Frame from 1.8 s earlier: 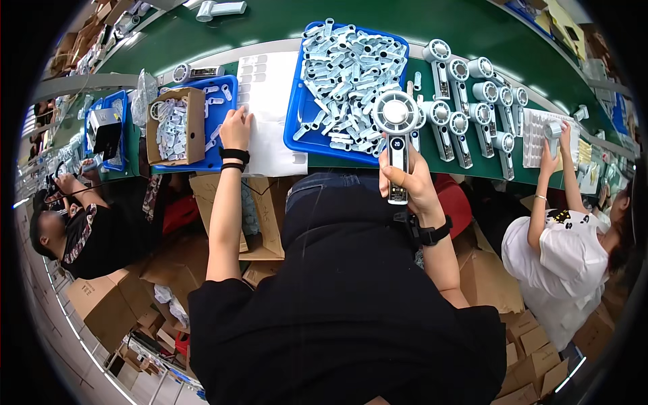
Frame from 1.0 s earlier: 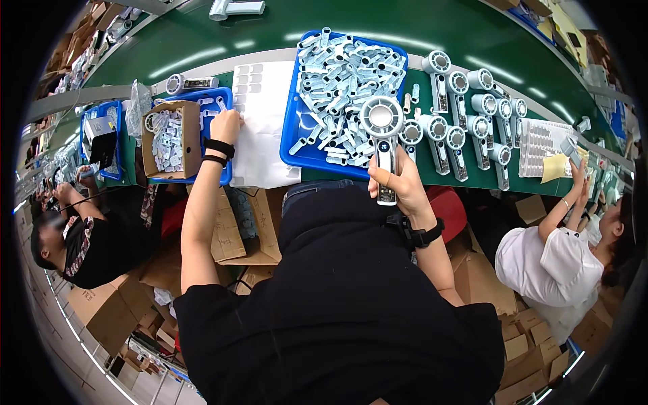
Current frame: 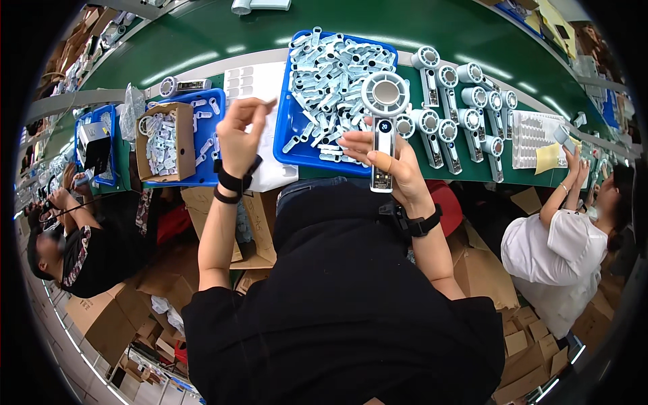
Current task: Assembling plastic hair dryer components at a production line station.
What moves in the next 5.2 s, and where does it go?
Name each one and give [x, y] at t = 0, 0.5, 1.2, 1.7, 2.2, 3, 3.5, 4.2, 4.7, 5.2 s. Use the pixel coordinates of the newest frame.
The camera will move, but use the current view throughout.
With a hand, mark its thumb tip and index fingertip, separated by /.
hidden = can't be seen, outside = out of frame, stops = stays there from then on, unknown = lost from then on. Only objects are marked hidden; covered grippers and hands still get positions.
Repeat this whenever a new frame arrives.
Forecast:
pale blue handheld dryer body: [385, 122] [401, 119] [415, 121] [417, 123] [420, 125] [422, 123] [422, 117] [511, 163] [518, 153] [508, 159]
pale blue handheld dryer body: [258, 5] [258, 5] [258, 5] [258, 5] [258, 5] [258, 5] [258, 5] [258, 5] [258, 5] outside
small translucent gray sticker: [270, 103] [339, 117] [393, 133] [395, 131] [397, 133] [398, 132] [403, 138] hidden hidden hidden
left hand: [262, 107]/[262, 105] [338, 122]/[330, 112] [384, 141]/[382, 132] [385, 135]/[382, 125] [390, 135]/[388, 127] [391, 132]/[389, 126] [405, 141]/[393, 105] [260, 114]/[256, 105] [250, 121]/[247, 111] [251, 112]/[251, 111]
right hand: [369, 153]/[365, 119] [376, 157]/[375, 108] [435, 106]/[394, 101] [433, 106]/[396, 105] [438, 109]/[403, 108] [440, 108]/[405, 108] [439, 111]/[396, 106] [496, 163]/[497, 159] [520, 145]/[529, 149] [436, 26]/[439, 6]

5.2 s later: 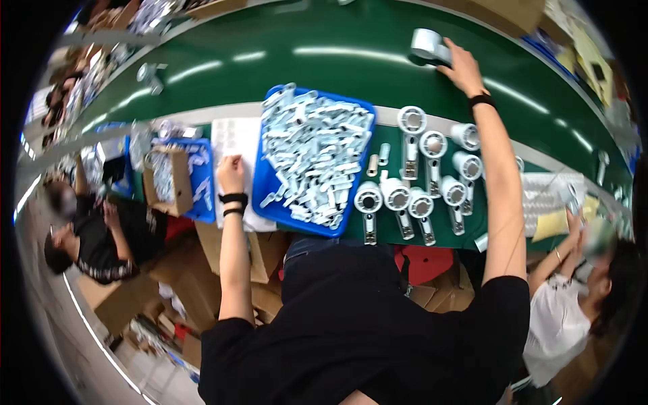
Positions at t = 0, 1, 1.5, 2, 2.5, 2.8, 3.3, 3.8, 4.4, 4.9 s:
pale blue handheld dryer body: [432, 48] [355, 222] [323, 213] [310, 212] [314, 227] [334, 224] [329, 213] [337, 213] stops
small translucent gray sticker: hidden hidden hidden [197, 177] [265, 213] [253, 236] [293, 270] [299, 267] [301, 265] [303, 262]
left hand: [239, 159]/[239, 157] [242, 141]/[240, 140] [239, 137]/[237, 137] [198, 183]/[199, 176] [260, 218]/[255, 203] [243, 235]/[243, 230] [283, 272]/[285, 265] [292, 268]/[292, 260] [293, 267]/[293, 257] [294, 263]/[293, 254]
right hand: [440, 65]/[446, 39] [356, 243]/[351, 221] [293, 255]/[303, 210] [271, 267]/[283, 212] [272, 281]/[290, 213] [294, 270]/[297, 209] [348, 220]/[309, 214] [354, 218]/[319, 216] unknown

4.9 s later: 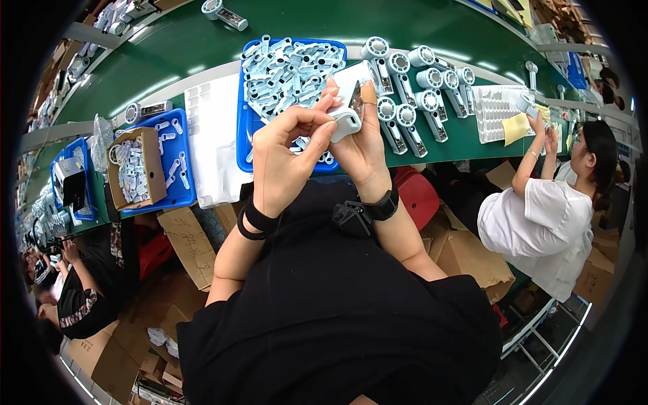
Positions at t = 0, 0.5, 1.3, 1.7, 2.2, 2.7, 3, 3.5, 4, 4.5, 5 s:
pale blue handheld dryer body: [349, 99] [351, 100] [356, 100] [334, 99] [336, 90] [341, 93] [334, 107] [338, 106] [336, 117] [201, 115] [259, 113]
small pale blue plastic handle cover: hidden hidden [253, 151] [252, 136] [312, 109] [325, 114] [327, 134] [334, 135] [334, 147] [342, 135] [349, 122]
left hand: [330, 128]/[326, 120] [331, 126]/[320, 114] [254, 152]/[246, 145] [257, 144]/[254, 134] [315, 117]/[310, 96] [322, 120]/[319, 105] [327, 121]/[335, 92] [340, 126]/[331, 92] [337, 137]/[329, 103] [219, 114]/[182, 117] [273, 127]/[238, 83]
right hand: [372, 83]/[341, 83] [373, 86]/[340, 85] [353, 122]/[334, 106] [320, 138]/[320, 102] [303, 148]/[336, 96] [315, 135]/[347, 93] [318, 153]/[327, 106] [324, 155]/[326, 107] [324, 167]/[323, 121] [341, 162]/[352, 126] [298, 149]/[311, 90]

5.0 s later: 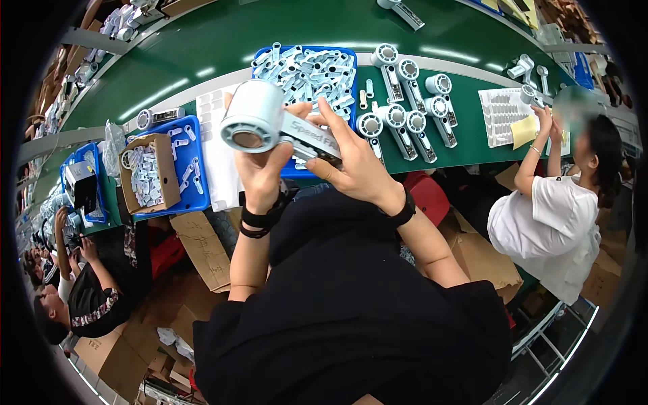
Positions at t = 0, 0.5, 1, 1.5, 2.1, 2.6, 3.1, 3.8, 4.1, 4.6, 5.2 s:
pale blue handheld dryer body: [275, 126] [364, 89] [464, 90] stops
pale blue handheld dryer body: [400, 10] [400, 10] [400, 10] [400, 10] outside [390, 103] [350, 113] [327, 127] [321, 127] [212, 123] [265, 127]
small pale blue plastic handle cover: [362, 134] [369, 121] hidden hidden hidden hidden hidden hidden hidden hidden hidden
small pale blue plastic handle cover: hidden hidden hidden [271, 163] [282, 142] [382, 127] [332, 135] [322, 162] [319, 160] [299, 159] [276, 157]
left hand: [289, 139]/[253, 95] [371, 110]/[311, 64] [279, 156]/[259, 141] [274, 167]/[264, 159] [285, 145]/[284, 140] [367, 136]/[373, 123] [329, 140]/[323, 123] [325, 154]/[324, 113] [322, 158]/[319, 118] [231, 124]/[195, 125] [269, 155]/[234, 120]
right hand: [313, 159]/[325, 103] [376, 134]/[387, 87] [454, 109]/[460, 100] [455, 56]/[465, 46] [447, 26]/[443, 27] [397, 131]/[387, 105] [320, 166]/[353, 114] [320, 177]/[327, 132] [315, 180]/[315, 131] [324, 159]/[337, 119] [283, 174]/[287, 123]

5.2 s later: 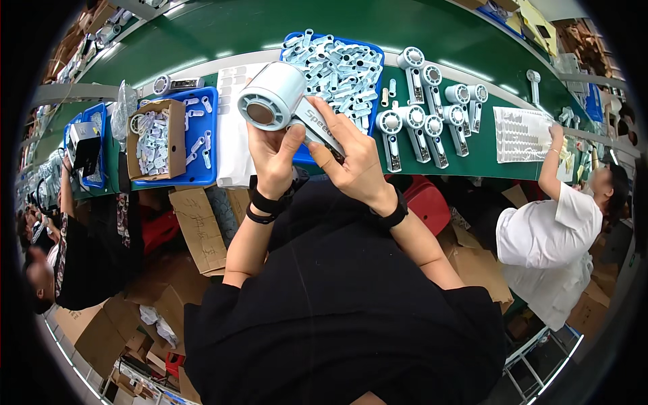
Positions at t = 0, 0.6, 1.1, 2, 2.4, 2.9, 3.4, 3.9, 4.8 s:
pale blue handheld dryer body: [289, 107] [336, 104] [378, 123] [371, 118] [369, 124] [392, 107] [399, 101] [419, 102] [400, 115]
small translucent gray sticker: hidden hidden hidden hidden hidden [342, 110] [354, 119] [375, 137] [386, 138]
small pale blue plastic handle cover: [303, 133] [345, 122] hidden hidden hidden hidden hidden hidden hidden
left hand: [298, 127]/[264, 89] [291, 121]/[280, 101] [239, 98]/[236, 94] [242, 83]/[239, 85] [228, 76]/[225, 78] [324, 115]/[328, 106] [346, 124]/[343, 110] [356, 134]/[356, 121] [375, 136]/[373, 128]
right hand: [308, 150]/[319, 100] [347, 139]/[347, 105] [383, 151]/[374, 136] [372, 147]/[366, 134] [371, 153]/[365, 137] [383, 143]/[375, 119] [386, 144]/[384, 112] [444, 127]/[401, 100] [423, 124]/[389, 102]

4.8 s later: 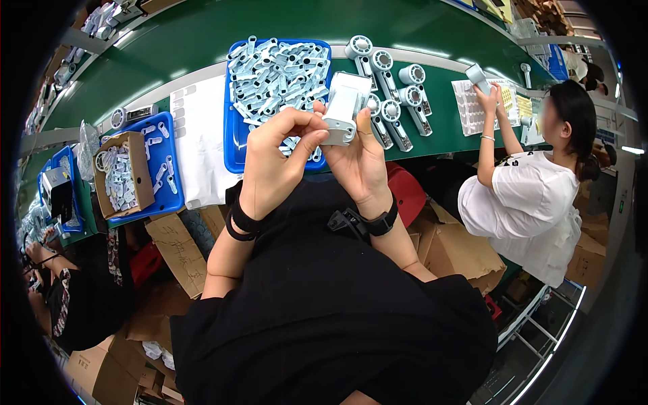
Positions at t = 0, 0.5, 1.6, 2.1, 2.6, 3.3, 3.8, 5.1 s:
pale blue handheld dryer body: [345, 106] [347, 106] [347, 104] [350, 107] [350, 118] [441, 111] [439, 112] [437, 108]
left hand: [322, 133]/[318, 126] [319, 133]/[320, 125] [324, 131]/[323, 121] [328, 129]/[317, 101] [343, 161]/[340, 119] [204, 148]/[197, 142] [213, 149]/[206, 137] [193, 91]/[189, 91]
right hand: [372, 111]/[335, 95] [371, 111]/[336, 96] [371, 108]/[337, 95] [371, 111]/[334, 100] [365, 133]/[330, 124] [440, 114]/[439, 112] [438, 124]/[446, 123] [385, 130]/[367, 124]

